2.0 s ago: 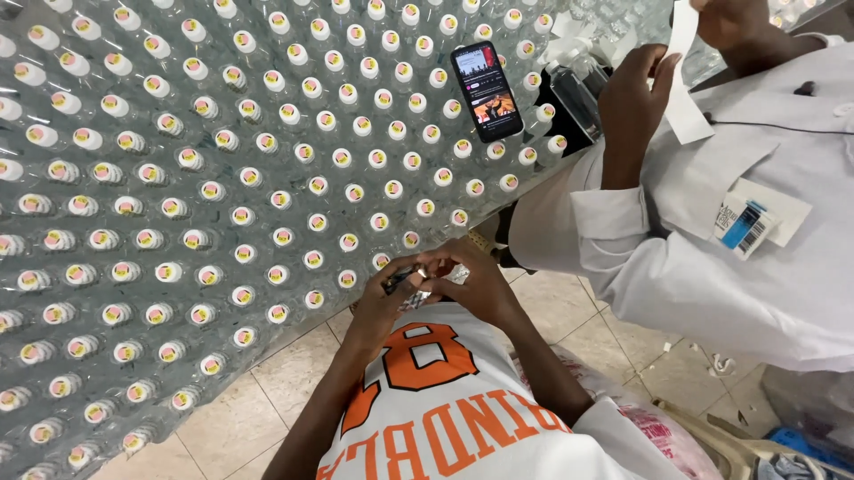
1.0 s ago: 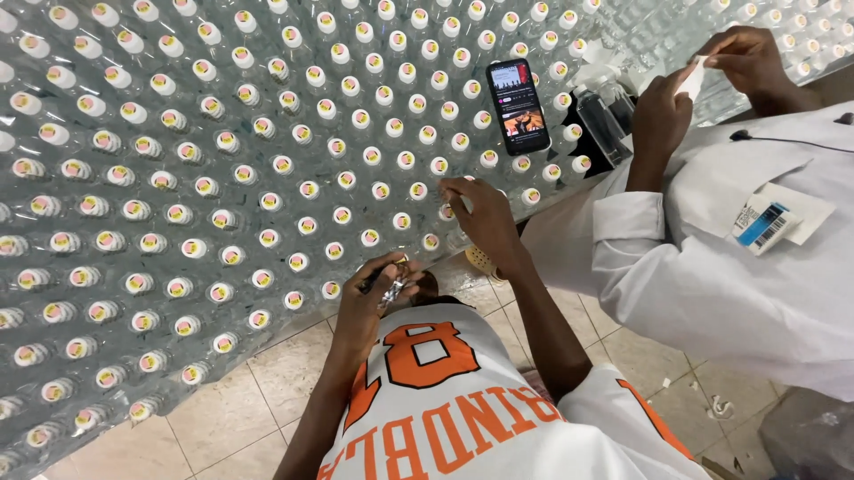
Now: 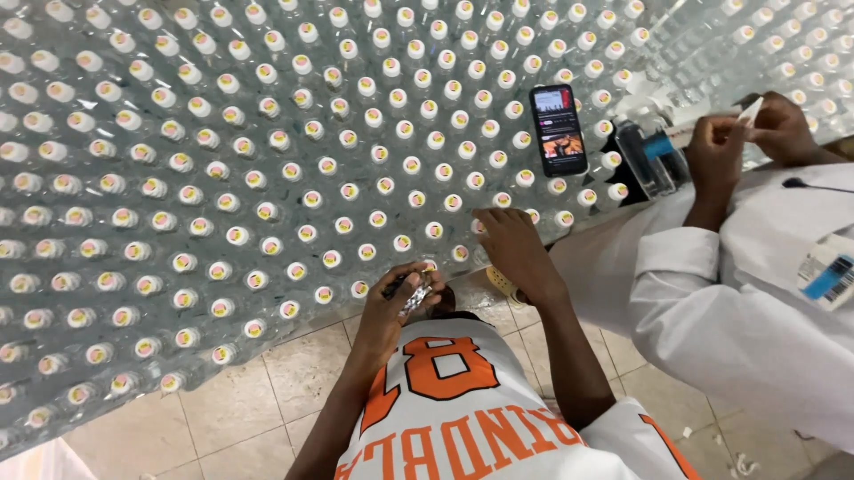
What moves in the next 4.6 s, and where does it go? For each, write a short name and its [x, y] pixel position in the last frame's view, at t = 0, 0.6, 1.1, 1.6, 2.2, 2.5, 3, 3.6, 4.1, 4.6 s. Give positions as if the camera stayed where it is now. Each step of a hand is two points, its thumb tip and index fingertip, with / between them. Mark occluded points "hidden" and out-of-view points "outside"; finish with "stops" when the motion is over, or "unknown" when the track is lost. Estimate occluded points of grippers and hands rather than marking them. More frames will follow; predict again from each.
bunch of clear plastic cap seals: [411, 291] [410, 296] [410, 288] [387, 296] [380, 298] [383, 298] [405, 292] [446, 283] [423, 264] [383, 262]
clear plastic cap seal: hidden hidden [430, 274] [438, 215] [428, 225] [431, 231] [436, 230] hidden hidden hidden
clear plastic cap seal: hidden hidden hidden hidden hidden hidden hidden hidden [447, 252] [447, 190]
left hand: [415, 275]/[427, 265] [407, 275]/[424, 258] [418, 280]/[429, 262] [390, 281]/[401, 266] [382, 282]/[394, 268] [383, 282]/[394, 268] [405, 276]/[414, 260] [444, 271]/[444, 245] [439, 258]/[448, 239] [393, 252]/[402, 239]
right hand: [479, 238]/[471, 215] [418, 289]/[417, 256] [435, 265]/[428, 246] [435, 216]/[433, 199] [428, 217]/[420, 205] [434, 234]/[428, 222] [440, 239]/[428, 219] [456, 279]/[448, 248] [448, 260]/[444, 238] [454, 183]/[449, 170]

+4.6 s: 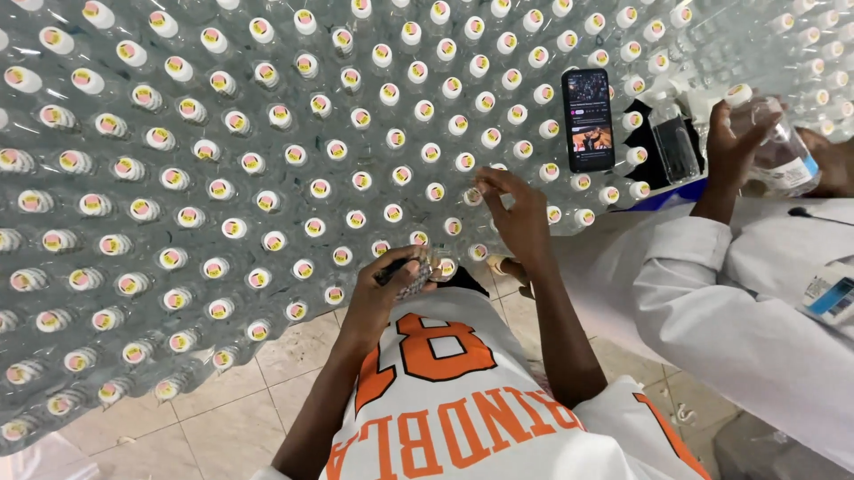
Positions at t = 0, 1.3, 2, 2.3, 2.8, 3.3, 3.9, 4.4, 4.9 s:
bunch of clear plastic cap seals: [406, 273] [445, 241] [446, 236] [466, 239] [449, 235] [446, 231] [444, 229] [449, 231] [430, 240]
clear plastic cap seal: hidden hidden hidden [488, 222] [508, 161] [508, 169] [503, 171] hidden hidden
clear plastic cap seal: hidden hidden hidden hidden hidden hidden hidden [470, 218] [472, 160]
left hand: [419, 265]/[425, 246] [450, 227]/[453, 212] [456, 222]/[452, 201] [487, 231]/[489, 212] [468, 226]/[463, 210] [459, 223]/[457, 209] [463, 222]/[461, 208] [468, 230]/[462, 207] [453, 231]/[449, 217]
right hand: [482, 187]/[478, 172] [476, 210]/[467, 190] [479, 214]/[477, 188] [485, 239]/[478, 206] [512, 161]/[508, 140] [509, 182]/[506, 172] [505, 186]/[499, 161] [474, 236]/[464, 203] [477, 159]/[468, 138]

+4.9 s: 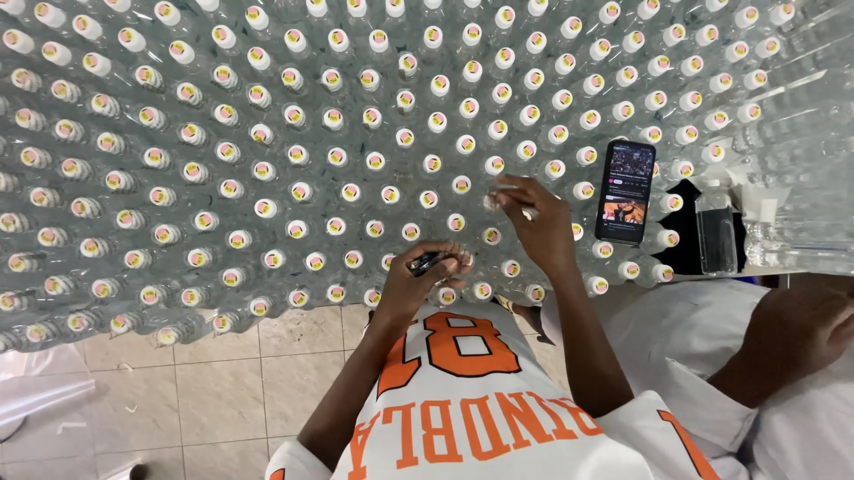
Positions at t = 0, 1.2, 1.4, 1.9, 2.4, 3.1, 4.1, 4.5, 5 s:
bunch of clear plastic cap seals: [432, 265] [390, 275] [391, 276] [408, 273] [423, 266] [383, 271] [371, 283] [352, 292] [370, 291]
clear plastic cap seal: hidden hidden hidden hidden [448, 251] [457, 183] [423, 167] [420, 168] hidden
left hand: [455, 262]/[456, 248] [401, 276]/[407, 253] [406, 270]/[408, 253] [427, 262]/[428, 247] [445, 268]/[445, 249] [403, 263]/[402, 248] [387, 275]/[388, 259] [367, 283]/[368, 264] [357, 272]/[371, 250]
right hand: [498, 200]/[494, 179] [494, 201]/[486, 189] [487, 213]/[477, 194] [483, 217]/[472, 194] [448, 263]/[443, 235] [463, 181]/[450, 170] [434, 176]/[423, 152] [426, 182]/[409, 166] [385, 285]/[380, 256]

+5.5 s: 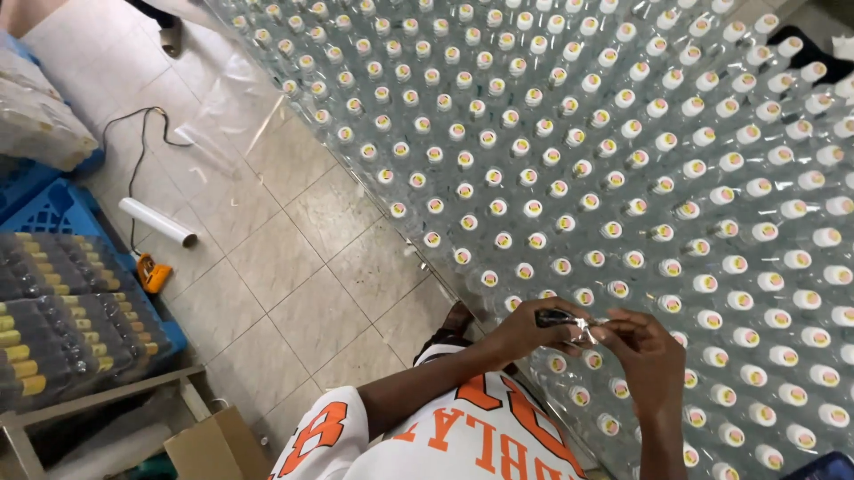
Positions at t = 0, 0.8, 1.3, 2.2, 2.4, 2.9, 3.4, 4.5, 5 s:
bunch of clear plastic cap seals: [563, 324] [574, 324] [578, 315] [586, 323] [588, 329] [596, 331] [568, 318] stops
clear plastic cap seal: [595, 324] [614, 335] [732, 311] [717, 318] [718, 319] hidden hidden hidden hidden
clear plastic cap seal: hidden hidden hidden hidden hidden [628, 340] [723, 275] [700, 281] hidden
left hand: [579, 330]/[587, 318] [594, 335]/[596, 321] [598, 323]/[598, 316] [607, 330]/[607, 322] [610, 333]/[611, 323] [621, 342]/[619, 330] [592, 325]/[592, 316] [573, 317]/[588, 307] [594, 331]/[597, 316]
right hand: [596, 329]/[610, 312] [612, 339]/[626, 324] [741, 311]/[740, 297] [704, 327]/[710, 305] [706, 330]/[716, 303] [631, 349]/[647, 325] [731, 277]/[738, 254] [697, 290]/[697, 272] [609, 338]/[620, 312]

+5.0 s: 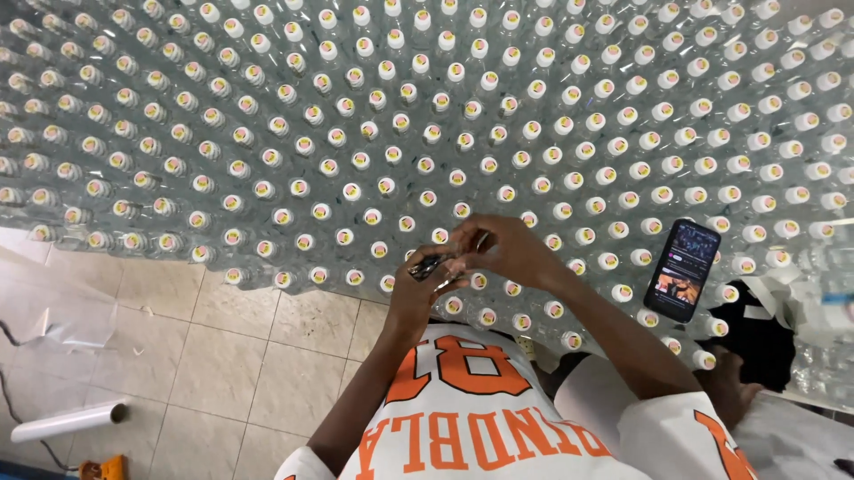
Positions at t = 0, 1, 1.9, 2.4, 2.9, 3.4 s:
bunch of clear plastic cap seals: [431, 269] [412, 276] [429, 262] [440, 263] [428, 267] [426, 270]
clear plastic cap seal: [456, 248] [537, 127] hidden hidden hidden hidden
clear plastic cap seal: hidden hidden hidden [476, 239] [557, 146] [555, 156]
left hand: [452, 265]/[450, 249] [428, 269]/[427, 258] [437, 261]/[438, 238] [457, 265]/[454, 250] [449, 262]/[448, 252] [446, 265]/[445, 255]
right hand: [457, 267]/[455, 238] [540, 126]/[534, 119] [467, 232]/[465, 214] [473, 251]/[469, 227] [564, 138]/[553, 127] [557, 161]/[559, 149]

